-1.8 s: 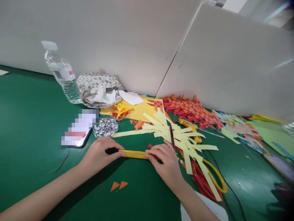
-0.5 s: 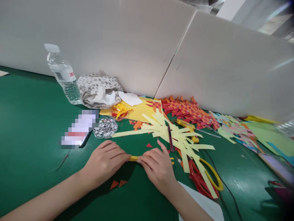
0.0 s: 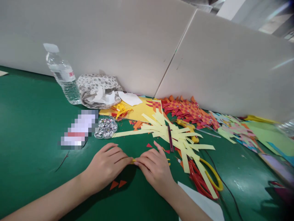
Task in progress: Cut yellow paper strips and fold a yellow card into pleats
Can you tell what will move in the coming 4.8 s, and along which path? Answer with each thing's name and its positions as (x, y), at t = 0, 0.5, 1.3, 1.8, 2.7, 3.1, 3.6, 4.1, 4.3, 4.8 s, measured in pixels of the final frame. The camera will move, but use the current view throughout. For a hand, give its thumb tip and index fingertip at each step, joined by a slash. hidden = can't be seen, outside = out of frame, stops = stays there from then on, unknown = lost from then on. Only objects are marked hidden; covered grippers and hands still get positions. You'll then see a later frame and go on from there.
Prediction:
folded yellow card: (133, 161) (133, 158) (132, 163) (128, 158) (127, 156) (128, 159) (130, 161) (131, 157) (131, 157) (137, 157)
left hand: (127, 161)/(131, 161) (124, 154)/(128, 157) (129, 164)/(132, 162) (122, 155)/(127, 156) (122, 153)/(127, 154) (124, 158)/(129, 158) (128, 159)/(131, 158) (123, 156)/(128, 156) (123, 156)/(128, 156) (135, 153)/(136, 161)
right hand: (137, 161)/(136, 163) (144, 155)/(142, 157) (139, 159)/(137, 163) (147, 154)/(147, 156) (149, 151)/(150, 153) (145, 155)/(142, 155) (146, 156)/(141, 160) (148, 153)/(145, 156) (149, 152)/(146, 155) (143, 159)/(143, 168)

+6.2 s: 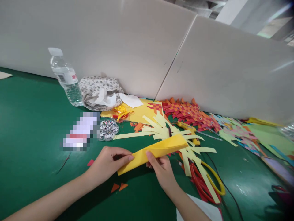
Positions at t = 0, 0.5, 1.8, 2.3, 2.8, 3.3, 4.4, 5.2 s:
folded yellow card: (151, 153) (159, 154) (161, 151) (161, 151) (157, 154) (136, 177) (129, 187) (131, 192)
left hand: (134, 157)/(134, 162) (132, 157)/(133, 160) (137, 160)/(133, 170) (138, 163)/(135, 172) (138, 163)/(132, 172) (139, 172)/(128, 180) (135, 166)/(132, 181) (139, 173)/(126, 185)
right hand: (146, 152)/(147, 163) (147, 151)/(146, 155) (140, 162)/(140, 172) (131, 179)/(130, 183) (161, 148)/(157, 153) (142, 164)/(139, 167) (138, 163)/(137, 168) (145, 160)/(144, 170)

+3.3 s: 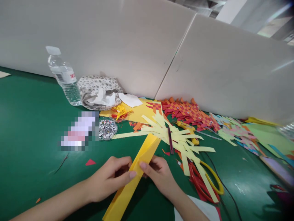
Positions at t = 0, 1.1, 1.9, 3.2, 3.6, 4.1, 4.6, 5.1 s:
folded yellow card: (134, 176) (127, 187) (129, 191) (128, 189) (126, 181) (129, 178) (129, 182) (129, 181)
left hand: (137, 172)/(126, 179) (134, 166)/(130, 180) (137, 172)/(124, 185) (138, 171)/(127, 179) (134, 164)/(124, 174) (134, 163)/(123, 173) (134, 166)/(124, 175) (135, 166)/(124, 176)
right hand: (140, 163)/(137, 166) (136, 162)/(135, 168) (143, 159)/(142, 170) (149, 151)/(151, 166) (155, 147)/(150, 155) (144, 161)/(147, 181) (151, 152)/(153, 174) (146, 162)/(147, 172)

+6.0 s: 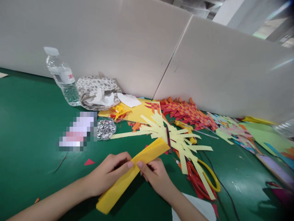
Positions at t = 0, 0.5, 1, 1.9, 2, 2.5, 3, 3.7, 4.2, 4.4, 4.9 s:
folded yellow card: (132, 172) (145, 158) (152, 152) (152, 156) (151, 158) (147, 156) (149, 158) (137, 147) (133, 154) stops
left hand: (134, 163)/(127, 172) (135, 166)/(123, 176) (134, 165)/(124, 174) (137, 177)/(129, 197) (138, 185)/(131, 200) (136, 173)/(136, 180) (133, 170)/(134, 181) (116, 149)/(119, 147) (122, 156)/(127, 148) (125, 158)/(127, 155) (125, 159)/(128, 161)
right hand: (138, 161)/(145, 177) (141, 156)/(146, 176) (140, 158)/(142, 176) (146, 154)/(146, 168) (144, 156)/(146, 171) (146, 152)/(149, 171) (169, 143)/(162, 160) (148, 156)/(152, 143) (144, 159)/(139, 158) (145, 158)/(140, 158) (142, 160)/(140, 163)

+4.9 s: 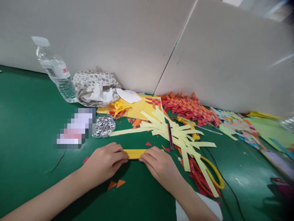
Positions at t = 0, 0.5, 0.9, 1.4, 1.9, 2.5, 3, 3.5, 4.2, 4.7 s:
left hand: (125, 157)/(127, 159) (126, 153)/(127, 156) (123, 151)/(127, 152) (125, 156)/(126, 156) (120, 157)/(129, 154) (122, 162)/(128, 155) (121, 159)/(128, 155) (124, 157)/(128, 153) (121, 155)/(125, 156) (126, 159)/(128, 158)
right hand: (142, 158)/(141, 161) (141, 155)/(142, 156) (148, 153)/(143, 148) (142, 155)/(143, 155) (150, 154)/(143, 155) (149, 155)/(143, 155) (137, 161)/(139, 151) (142, 155)/(142, 159) (143, 153)/(144, 158) (139, 156)/(138, 159)

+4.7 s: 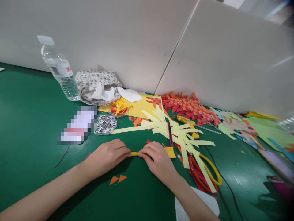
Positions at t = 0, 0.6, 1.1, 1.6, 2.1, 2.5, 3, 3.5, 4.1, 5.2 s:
folded yellow card: (136, 154) (138, 152) (137, 154) (137, 153) (139, 151) (139, 153) (136, 157) (136, 151) (135, 154) (128, 156)
right hand: (141, 152)/(139, 156) (144, 151)/(143, 155) (144, 152)/(142, 156) (143, 153)/(141, 156) (145, 152)/(143, 155) (144, 153)/(142, 156) (138, 157)/(136, 160) (145, 153)/(144, 151) (140, 155)/(140, 156) (138, 159)/(141, 155)

